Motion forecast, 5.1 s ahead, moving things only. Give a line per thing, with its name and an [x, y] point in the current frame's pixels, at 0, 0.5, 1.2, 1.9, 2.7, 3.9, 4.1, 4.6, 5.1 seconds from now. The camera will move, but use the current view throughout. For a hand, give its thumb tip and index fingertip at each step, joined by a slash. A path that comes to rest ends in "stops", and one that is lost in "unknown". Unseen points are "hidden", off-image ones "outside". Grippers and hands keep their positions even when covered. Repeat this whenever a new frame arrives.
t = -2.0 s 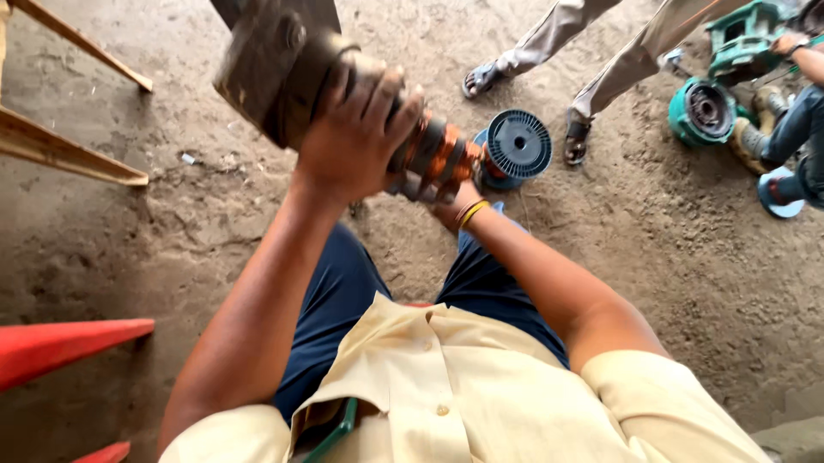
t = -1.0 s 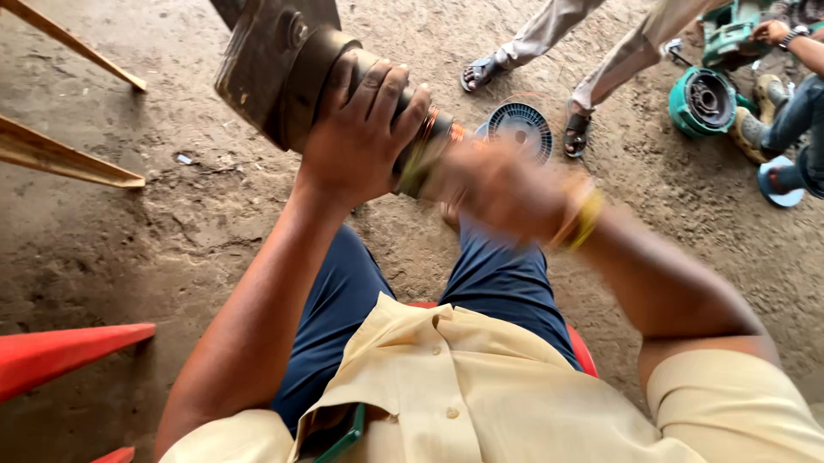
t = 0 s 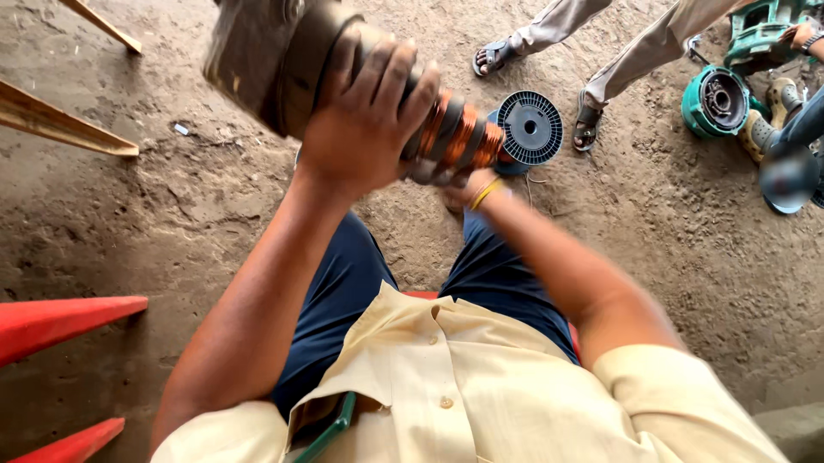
stepped coil winding form with copper wire: [371, 98] [365, 110] [380, 93] [415, 132] [368, 84] [352, 83] [347, 91] [353, 91] [346, 90]
small dark green wire-guiding pad: [425, 159] [469, 57] [481, 50] [466, 96] [370, 165] [400, 203] [412, 130] [385, 219] [395, 207]
left hand: [417, 133]/[427, 68] [405, 138]/[419, 76] [438, 145]/[436, 74] [452, 156]/[437, 121] [457, 123]/[464, 74] [424, 126]/[409, 46] [423, 123]/[404, 54] [406, 120]/[407, 53] [405, 120]/[403, 55]
right hand: [426, 153]/[412, 137] [464, 68]/[463, 69] [485, 77]/[487, 61] [457, 119]/[463, 99] [433, 186]/[429, 175] [405, 214]/[405, 209] [447, 159]/[444, 147] [390, 243]/[384, 230] [424, 150]/[414, 144]

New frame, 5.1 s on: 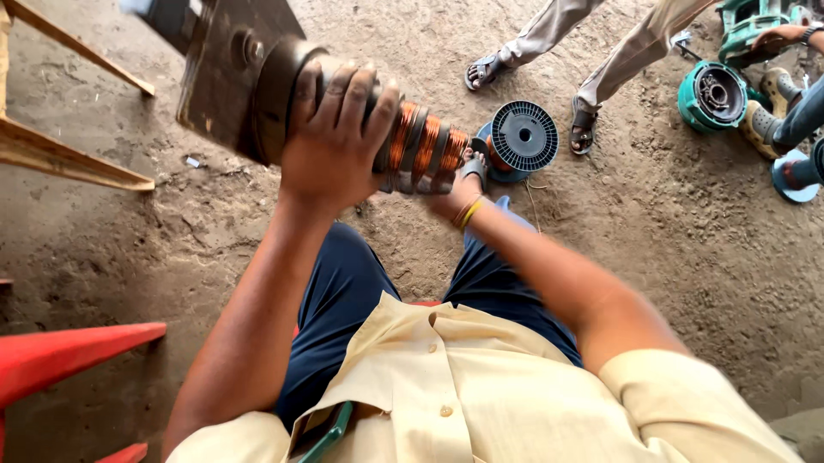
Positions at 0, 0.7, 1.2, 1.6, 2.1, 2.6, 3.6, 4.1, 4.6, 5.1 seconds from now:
stepped coil winding form with copper wire: [337, 122] [345, 129] [350, 126] [345, 116] [337, 129] [329, 134] [343, 133] [335, 129] [343, 139] [339, 134]
small dark green wire-guiding pad: [396, 226] [408, 210] [452, 81] [377, 264] [404, 205] [442, 70] [393, 243] [413, 189] [445, 104] [382, 277]
left hand: [397, 146]/[390, 87] [394, 151]/[389, 96] [396, 146]/[401, 93] [382, 125]/[392, 76] [384, 149]/[383, 96] [371, 147]/[381, 97] [385, 146]/[392, 95] [381, 162]/[389, 102] [392, 157]/[389, 108] [385, 150]/[381, 98]
right hand: [420, 169]/[410, 163] [411, 199]/[410, 198] [457, 98]/[453, 89] [403, 265]/[399, 254] [404, 208]/[398, 205] [449, 94]/[443, 85] [392, 251]/[388, 243] [436, 160]/[431, 148] [460, 138]/[450, 129] [401, 275]/[400, 261]

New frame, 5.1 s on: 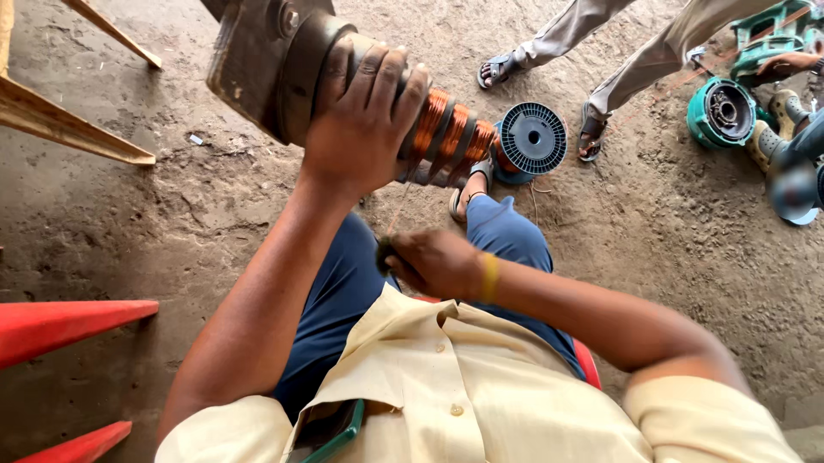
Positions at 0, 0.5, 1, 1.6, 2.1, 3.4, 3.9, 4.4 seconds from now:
stepped coil winding form with copper wire: [366, 100] [354, 97] [361, 99] [360, 92] [367, 94] [364, 87] [369, 109] [364, 76]
small dark green wire-guiding pad: [386, 255] [411, 195] [461, 80] [470, 60] [409, 200] [407, 181] [457, 42] [429, 126]
left hand: [410, 123]/[416, 66] [405, 130]/[410, 69] [406, 134]/[418, 69] [397, 120]/[414, 64] [382, 136]/[407, 59] [387, 146]/[405, 50] [391, 141]/[398, 72] [381, 113]/[395, 51]
right hand: [406, 254]/[407, 241] [415, 191]/[411, 184] [466, 110]/[458, 95] [485, 99]/[478, 96] [413, 218]/[408, 206] [399, 197]/[391, 175] [455, 54]/[451, 54] [440, 134]/[450, 107]

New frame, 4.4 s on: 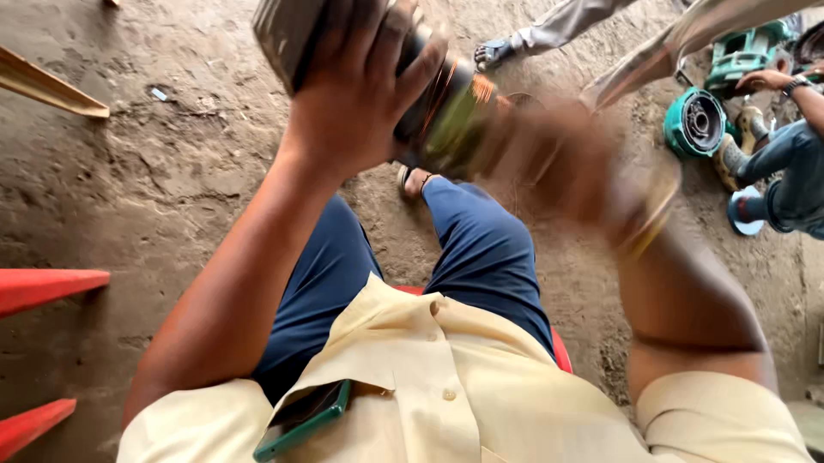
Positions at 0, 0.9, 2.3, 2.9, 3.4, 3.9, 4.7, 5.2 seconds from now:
stepped coil winding form with copper wire: [393, 71] [397, 94] [400, 93] [400, 89] [397, 85] [391, 90] [386, 67] [391, 80]
small dark green wire-guiding pad: [453, 131] hidden hidden hidden [490, 53] [376, 231] [402, 189] [382, 215]
left hand: [403, 111]/[430, 51] [411, 154]/[440, 60] [421, 147]/[443, 58] [419, 139]/[440, 56] [415, 140]/[432, 52] [399, 125]/[419, 50] [402, 113]/[416, 34] [405, 113]/[420, 40]
right hand: [463, 142]/[478, 115] [434, 101]/[437, 97] [424, 144]/[430, 142] [451, 101]/[443, 89] [529, 51]/[532, 25] [385, 245]/[392, 239] [431, 204]/[425, 198] [389, 231]/[389, 225]

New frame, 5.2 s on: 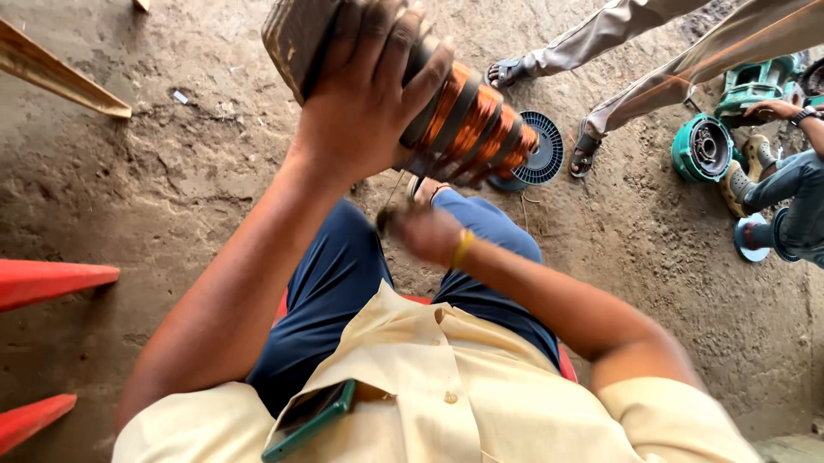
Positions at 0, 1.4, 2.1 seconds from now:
stepped coil winding form with copper wire: [406, 90] [420, 104] [435, 103]
small dark green wire-guiding pad: [386, 221] [388, 242] [402, 213]
left hand: [417, 123]/[437, 52] [417, 116]/[446, 56] [436, 107]/[470, 55]

